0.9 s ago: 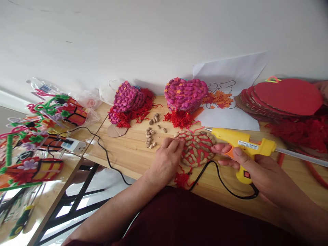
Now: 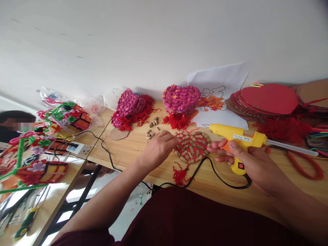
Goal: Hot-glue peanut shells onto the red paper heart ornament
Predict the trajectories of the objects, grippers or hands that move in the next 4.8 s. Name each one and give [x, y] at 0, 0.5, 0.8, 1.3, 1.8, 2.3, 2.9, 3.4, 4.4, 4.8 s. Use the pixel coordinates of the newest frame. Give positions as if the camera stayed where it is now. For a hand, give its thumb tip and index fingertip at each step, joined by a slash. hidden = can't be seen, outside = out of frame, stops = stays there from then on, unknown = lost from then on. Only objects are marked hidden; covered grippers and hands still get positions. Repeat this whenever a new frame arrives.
yellow hot glue gun: [237, 137] [237, 137] [241, 137] [240, 156] [239, 155] [238, 155] [238, 154] [236, 154] [234, 159] [234, 159]
left hand: [177, 145]/[180, 145] [181, 147]/[181, 148] [181, 145]/[181, 145] [186, 143]/[185, 142] [189, 145]/[189, 143] [188, 145]/[188, 144] [188, 145]/[188, 144] [187, 145]/[187, 144] [185, 139]/[184, 140] [186, 139]/[185, 140]
right hand: [228, 142]/[218, 145] [228, 141]/[217, 145] [232, 142]/[222, 148] [235, 164]/[232, 185] [235, 169]/[221, 173] [231, 166]/[226, 184] [230, 163]/[225, 179] [226, 164]/[235, 190] [227, 170]/[233, 189] [226, 170]/[233, 192]

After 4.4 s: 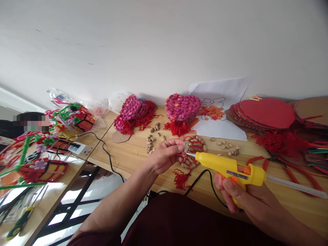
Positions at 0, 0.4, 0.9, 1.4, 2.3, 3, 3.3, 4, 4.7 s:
yellow hot glue gun: [231, 169] [231, 170] [231, 169] [229, 170] [228, 153] [225, 152] stops
left hand: [184, 147]/[183, 148] [185, 147]/[184, 148] [184, 147]/[183, 148] [184, 146]/[184, 150] [176, 152]/[179, 151] [177, 152]/[179, 152] [178, 152]/[177, 154] [178, 152]/[179, 154] [176, 149]/[180, 152]
right hand: [223, 180]/[230, 201] [222, 181]/[229, 204] [223, 180]/[228, 202] [220, 182]/[221, 192] [219, 159]/[209, 155] [218, 157]/[209, 157] [218, 157]/[211, 157] [217, 157]/[210, 157] [217, 158]/[208, 152]

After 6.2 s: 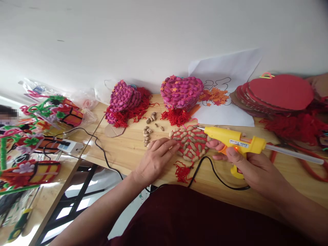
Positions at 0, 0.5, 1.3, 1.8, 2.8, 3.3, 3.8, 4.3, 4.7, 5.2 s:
yellow hot glue gun: [235, 141] [235, 141] [248, 134] [248, 134] [253, 133] [259, 133] [265, 133] [261, 155] [258, 155] [258, 155]
left hand: [170, 155]/[181, 145] [175, 158]/[182, 147] [178, 157]/[183, 149] [176, 155]/[183, 148] [184, 170]/[189, 165] [199, 144]/[196, 143] [198, 142]/[199, 142] [195, 135]/[191, 139] [197, 138]/[193, 140] [198, 138]/[193, 140]
right hand: [225, 148]/[213, 141] [226, 148]/[213, 143] [239, 137]/[226, 139] [239, 136]/[225, 140] [243, 138]/[228, 140] [248, 135]/[231, 138] [255, 136]/[237, 139] [254, 165]/[234, 170] [249, 166]/[235, 178] [250, 167]/[241, 186]

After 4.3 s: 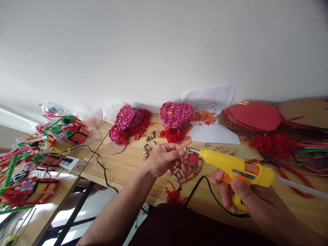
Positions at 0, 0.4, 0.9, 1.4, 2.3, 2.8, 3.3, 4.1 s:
yellow hot glue gun: [237, 169] [236, 170] [236, 169] [236, 168] [240, 165] [232, 172] [231, 173] [228, 165]
left hand: [185, 152]/[183, 155] [187, 154]/[185, 157] [188, 155]/[185, 157] [188, 154]/[185, 156] [185, 149]/[183, 155] [185, 147]/[183, 152] stops
right hand: [231, 178]/[220, 184] [230, 179]/[222, 192] [230, 180]/[227, 200] [228, 178]/[224, 193] [230, 172]/[221, 183] [224, 182]/[228, 202] [223, 182]/[221, 197] [221, 174]/[220, 188]

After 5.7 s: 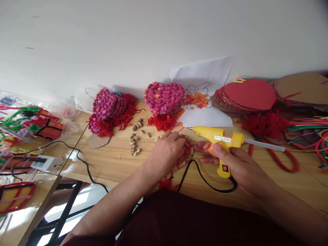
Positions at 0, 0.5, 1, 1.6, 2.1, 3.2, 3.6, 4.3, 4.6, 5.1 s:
left hand: [184, 146]/[181, 149] [184, 147]/[181, 149] [185, 145]/[183, 147] [172, 146]/[186, 143] [184, 155]/[191, 148] [188, 155]/[189, 149] [176, 150]/[180, 147] [187, 154]/[186, 153] [181, 150]/[187, 147] [181, 151]/[185, 147]
right hand: [212, 145]/[201, 145] [212, 145]/[201, 146] [212, 146]/[201, 147] [212, 146]/[202, 147] [212, 145]/[201, 146] [211, 144]/[202, 147] [218, 142]/[208, 146] [217, 144]/[207, 149] stops

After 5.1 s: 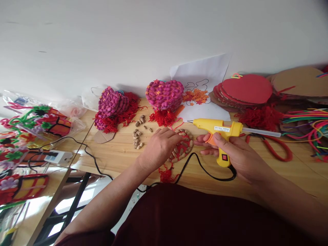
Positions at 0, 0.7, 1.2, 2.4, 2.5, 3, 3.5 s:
yellow hot glue gun: [220, 128] [219, 128] [220, 128] [220, 128] [220, 128] [225, 130] [221, 144]
left hand: [180, 143]/[184, 140] [178, 141]/[179, 141] [181, 144]/[183, 144] [186, 143]/[182, 146] [186, 142]/[182, 145] [173, 139]/[172, 138] [172, 141]/[172, 141]
right hand: [212, 134]/[202, 138] [211, 134]/[203, 140] [210, 135]/[201, 139] [211, 135]/[202, 138] [212, 135]/[203, 138] [220, 136]/[207, 145] [217, 154]/[208, 165]

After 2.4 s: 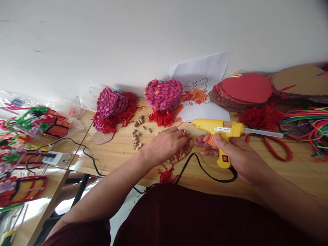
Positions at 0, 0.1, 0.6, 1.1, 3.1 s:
yellow hot glue gun: [220, 128] [220, 128] [225, 130] [221, 145] hidden
left hand: [186, 143]/[181, 146] [186, 143]/[181, 145] [172, 140]/[171, 138] [172, 141]/[171, 141] [174, 145]/[175, 145]
right hand: [211, 136]/[202, 138] [212, 135]/[202, 138] [220, 137]/[207, 146] [217, 155]/[208, 166] unknown

